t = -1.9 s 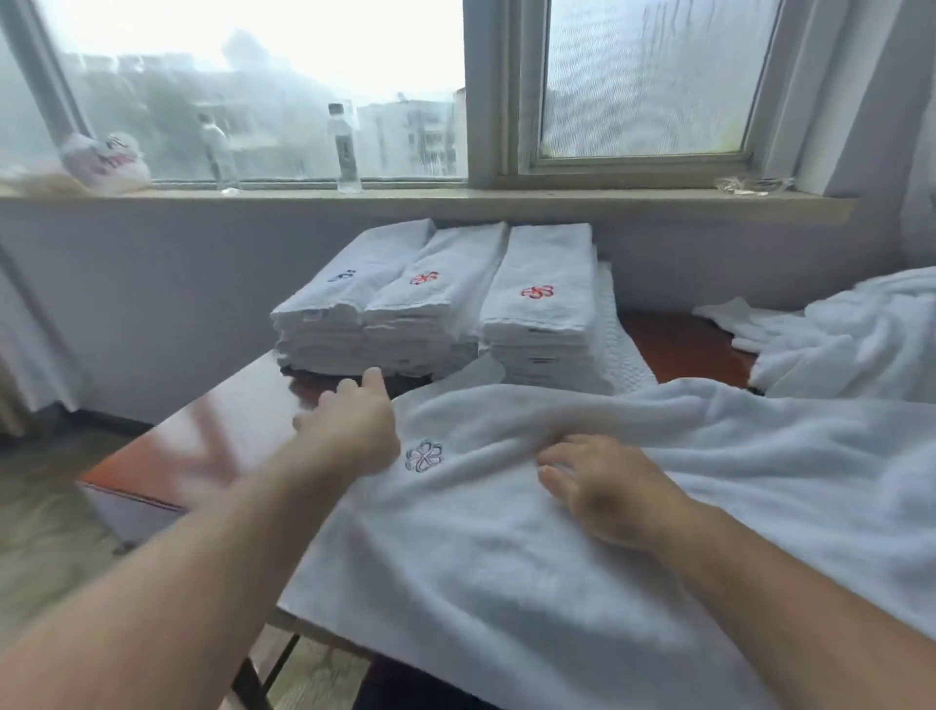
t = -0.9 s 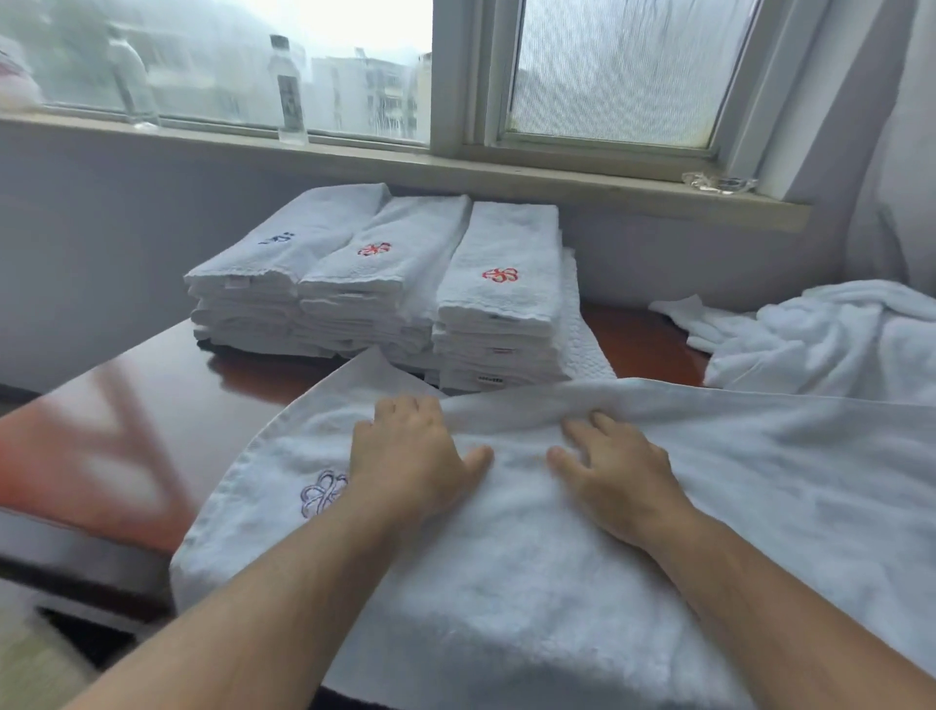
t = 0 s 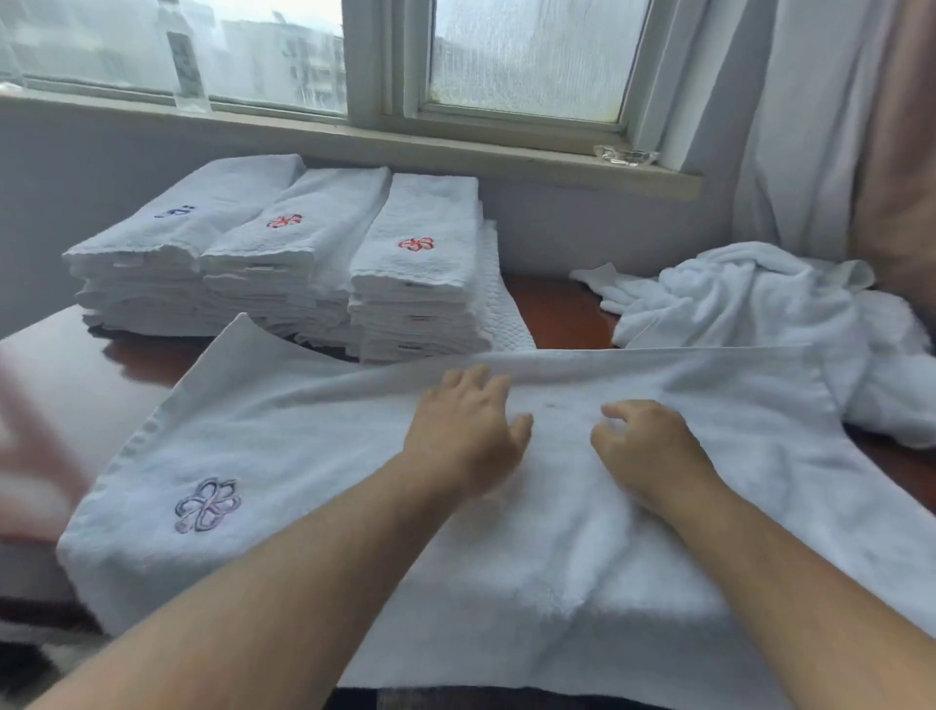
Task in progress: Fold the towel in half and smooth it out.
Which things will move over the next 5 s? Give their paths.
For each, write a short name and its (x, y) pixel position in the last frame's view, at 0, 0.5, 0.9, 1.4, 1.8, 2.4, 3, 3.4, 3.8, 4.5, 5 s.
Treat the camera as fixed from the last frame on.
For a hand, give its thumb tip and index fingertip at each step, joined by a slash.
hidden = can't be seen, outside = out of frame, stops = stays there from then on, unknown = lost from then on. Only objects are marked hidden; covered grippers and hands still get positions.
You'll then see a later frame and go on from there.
white towel with purple flower: (526, 498) (520, 498) (529, 494) (538, 483) (543, 493) (542, 504) (545, 514) (552, 532) (553, 537) (560, 561) (571, 563)
left hand: (530, 407)/(508, 371) (622, 447)/(588, 397) (583, 390)/(569, 399) (547, 376)/(547, 330) (558, 384)/(552, 365) (566, 394)/(566, 393) (551, 405)/(550, 398) (594, 432)/(587, 428) (609, 445)/(601, 433) (631, 471)/(614, 478) (652, 471)/(606, 486)
right hand: (599, 424)/(600, 414) (743, 427)/(752, 421) (656, 364)/(663, 385) (649, 353)/(656, 334) (670, 346)/(681, 382) (774, 355)/(750, 410) (774, 376)/(761, 381) (834, 407)/(836, 396) (830, 435)/(821, 441) (900, 449)/(883, 451) outside

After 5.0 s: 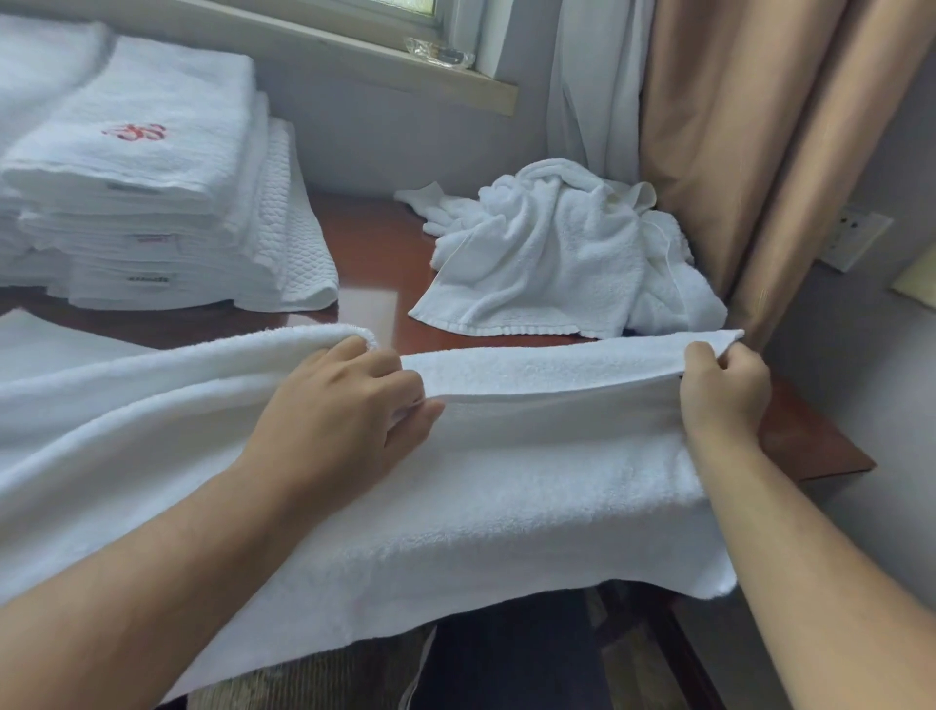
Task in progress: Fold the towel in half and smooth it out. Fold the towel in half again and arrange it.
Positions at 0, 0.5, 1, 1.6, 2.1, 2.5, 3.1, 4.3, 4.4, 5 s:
white towel with purple flower: (358, 505) (355, 511) (344, 514) (347, 505) (339, 477) (308, 472) (269, 475) (248, 491) (246, 490) (278, 468)
left hand: (431, 394)/(387, 418) (437, 407)/(379, 436) (436, 399)/(391, 429) outside outside outside outside outside outside (362, 391)/(347, 320)
right hand: (698, 351)/(696, 377) (691, 351)/(712, 342) (546, 365)/(580, 342) (207, 382)/(214, 352) (90, 476)/(100, 451) (70, 432)/(107, 423) (84, 433)/(99, 440) (250, 389)/(321, 341) (244, 379)/(317, 328) (499, 351)/(532, 350)

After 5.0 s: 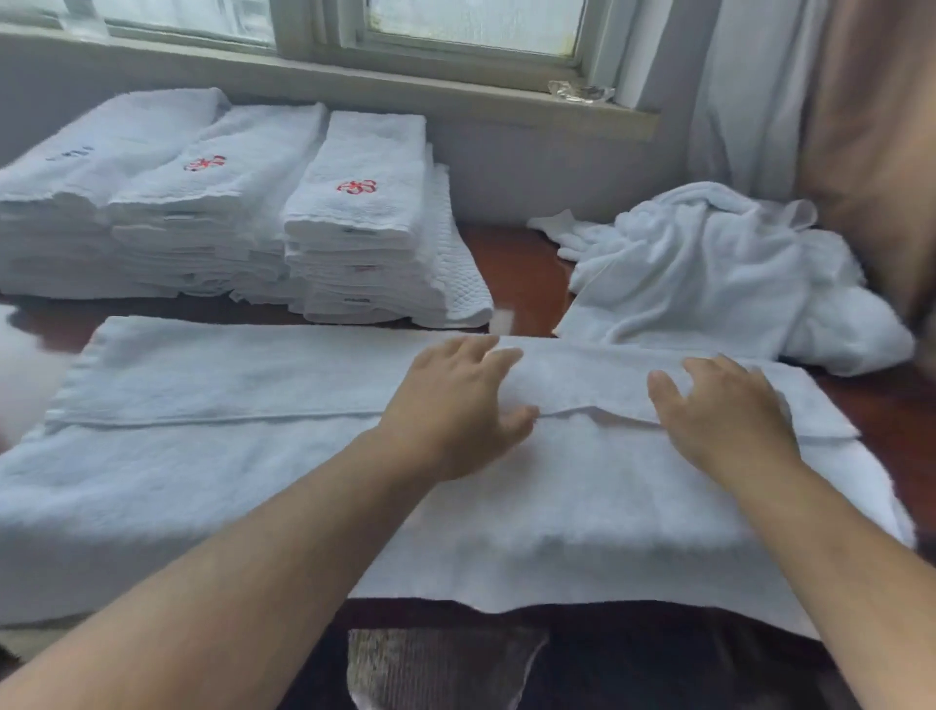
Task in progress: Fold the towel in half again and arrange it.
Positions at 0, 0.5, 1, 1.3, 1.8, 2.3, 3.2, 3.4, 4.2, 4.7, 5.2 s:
white towel with purple flower: (453, 461) (480, 455) (485, 451) (486, 448) (487, 458) (488, 455) (538, 458) (546, 449) (601, 402) (568, 398) (526, 391)
left hand: (536, 401)/(518, 338) (585, 379)/(581, 387) (580, 366)/(583, 372) (600, 389)/(593, 397) (616, 417)/(610, 417) (650, 453)/(652, 426) (750, 503)/(720, 511) (778, 543)/(718, 537) (665, 336)/(617, 332) (621, 327)/(597, 320) (252, 337)/(271, 340)
right hand: (657, 373)/(685, 374) (801, 370)/(813, 373) (857, 362)/(845, 335) (849, 387)/(863, 355) (742, 378)/(761, 367) (908, 440)/(903, 430) outside outside (841, 337)/(893, 373) (750, 358)/(776, 351) (377, 500)/(347, 413)

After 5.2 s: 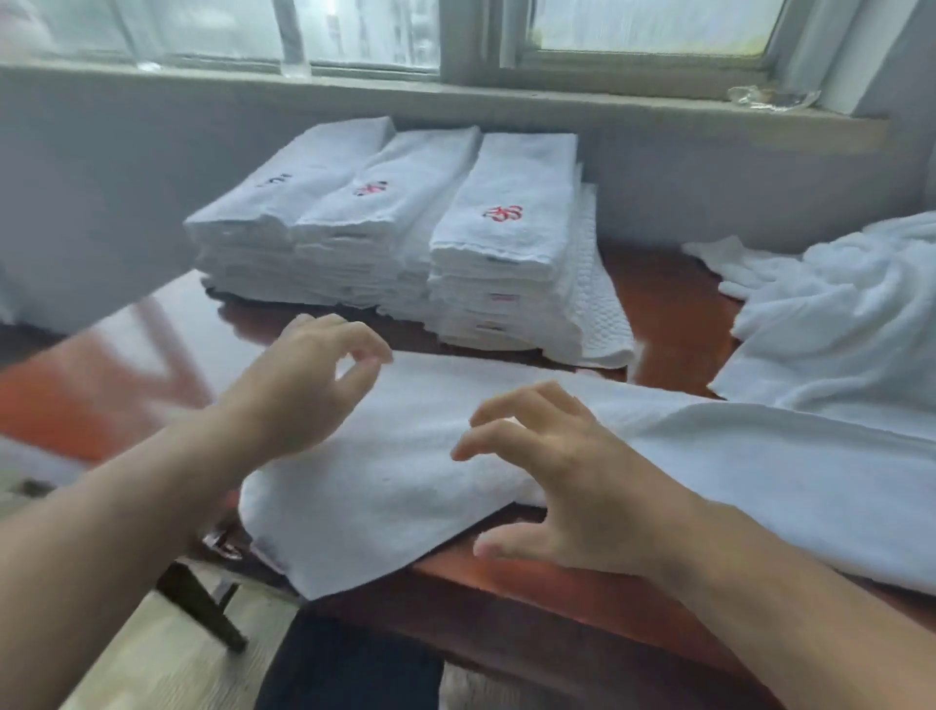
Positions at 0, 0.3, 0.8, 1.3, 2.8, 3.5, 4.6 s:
white towel with purple flower: (658, 468) (567, 463) (529, 448) (522, 449) (580, 439) (576, 433) (696, 461)
left hand: (377, 360)/(394, 364) (299, 388)/(332, 385) (234, 419)/(287, 394) (271, 359)/(275, 400) (389, 367)/(394, 340) (335, 366)/(275, 362) (595, 316)/(635, 358)
right hand: (474, 555)/(454, 456) (371, 604)/(356, 519) (322, 506)/(352, 508) (370, 358)/(400, 357) (465, 370)/(489, 394) (463, 393)/(489, 416) (698, 340)/(589, 388)

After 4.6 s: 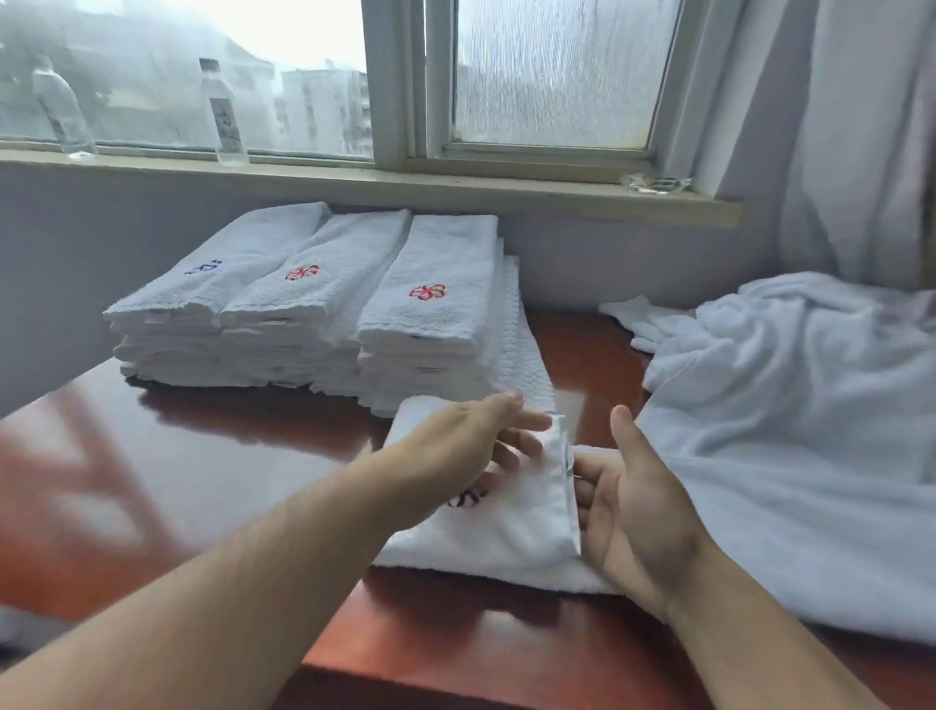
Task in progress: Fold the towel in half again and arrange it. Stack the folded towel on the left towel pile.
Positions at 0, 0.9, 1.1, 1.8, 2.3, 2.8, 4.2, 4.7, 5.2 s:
white towel with purple flower: (622, 520) (632, 494) (715, 518) (759, 540) (739, 545) (624, 537) (347, 297) (281, 281) (349, 245)
left hand: (515, 391)/(554, 427) (564, 437)/(584, 399) (669, 487)/(674, 438) (721, 522)/(713, 459) (716, 524)/(705, 463) (523, 438)/(485, 454) (209, 379)/(249, 376) (145, 262)/(169, 273) (247, 215)/(262, 241)
right hand: (606, 407)/(519, 457) (757, 431)/(737, 434) (922, 453)/(888, 462) outside (794, 501)/(781, 467) (635, 471)/(649, 451) (261, 176)/(278, 162) (256, 156)/(248, 142) (334, 150)/(331, 142)

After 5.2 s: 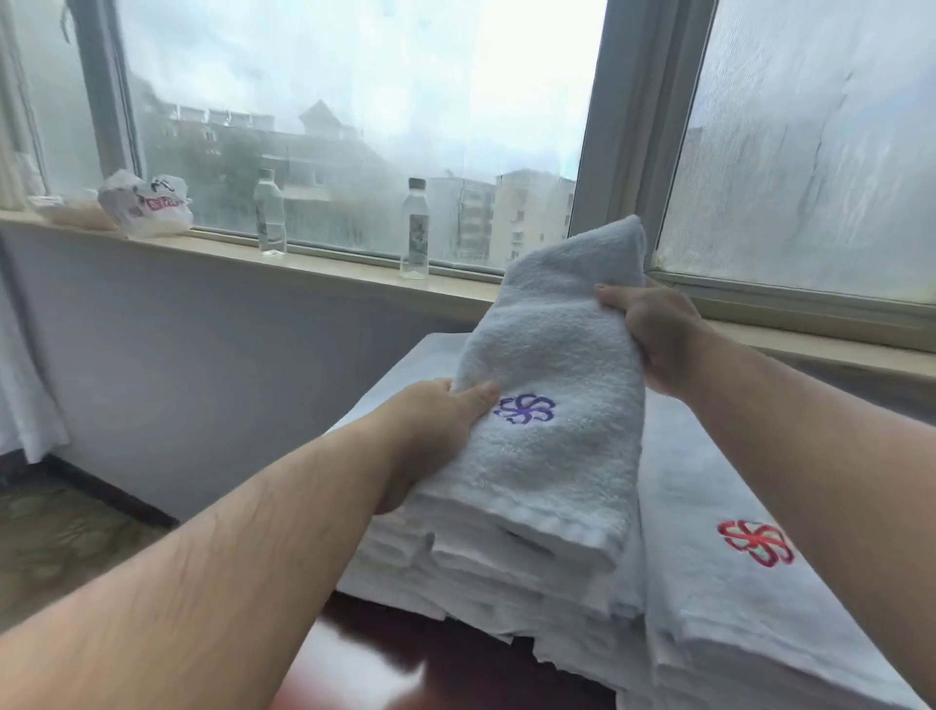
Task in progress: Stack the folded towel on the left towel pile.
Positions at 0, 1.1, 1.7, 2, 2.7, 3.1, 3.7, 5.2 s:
white towel with purple flower: (548, 388) (565, 431) (553, 418) (550, 403) (527, 412) (527, 412) (527, 412) hidden
left hand: (501, 383)/(502, 410) (619, 486)/(534, 397) (620, 500)/(531, 409) (607, 541)/(522, 449) outside outside outside outside
right hand: (593, 294)/(582, 281) (553, 363)/(565, 359) (577, 382)/(581, 372) (628, 460)/(628, 451) outside outside outside outside

